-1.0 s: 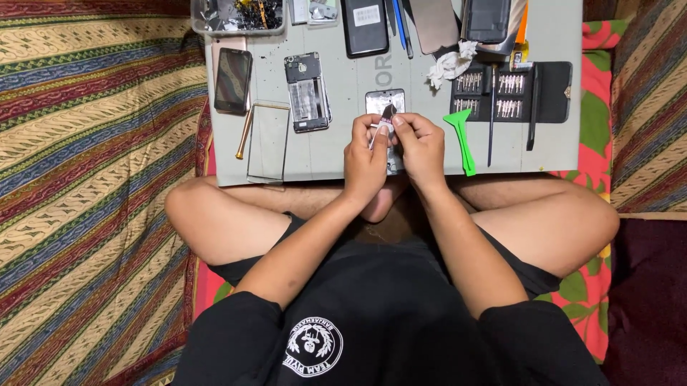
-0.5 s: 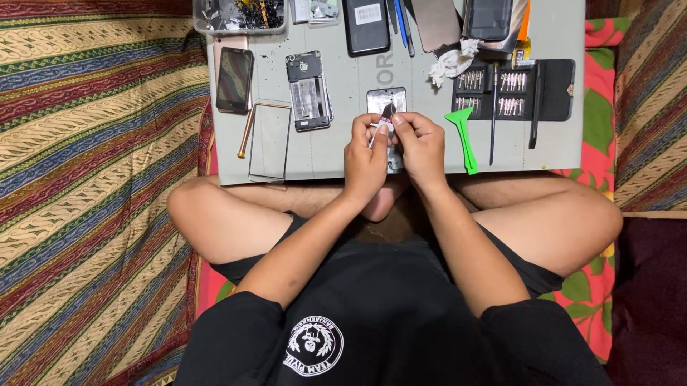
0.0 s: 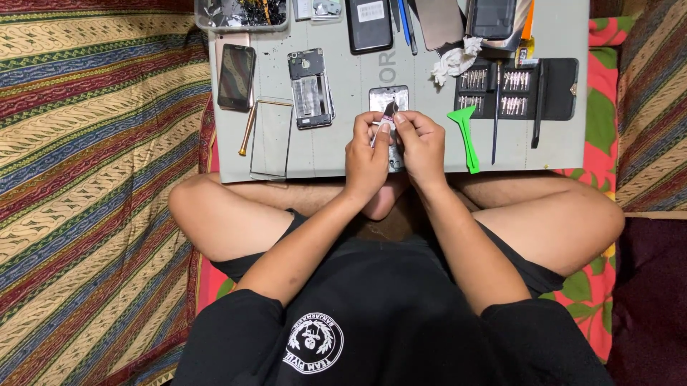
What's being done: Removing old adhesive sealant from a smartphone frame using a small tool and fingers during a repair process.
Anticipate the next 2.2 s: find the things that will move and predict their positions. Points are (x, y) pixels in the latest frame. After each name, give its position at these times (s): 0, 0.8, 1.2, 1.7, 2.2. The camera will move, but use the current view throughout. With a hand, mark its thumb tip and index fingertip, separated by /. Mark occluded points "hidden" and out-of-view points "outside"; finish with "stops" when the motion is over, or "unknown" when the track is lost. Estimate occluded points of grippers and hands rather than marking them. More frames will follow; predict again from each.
small metal pry blade with dark tip: (388, 116) (370, 115) (380, 115) (390, 119) (395, 120)
left hand: (385, 127)/(383, 118) (369, 124)/(373, 127) (377, 121)/(382, 127) (389, 134)/(395, 129) (388, 134)/(395, 131)
right hand: (399, 117)/(391, 120) (419, 112)/(415, 96) (398, 120)/(391, 117) (400, 119)/(392, 118) (405, 121)/(400, 122)

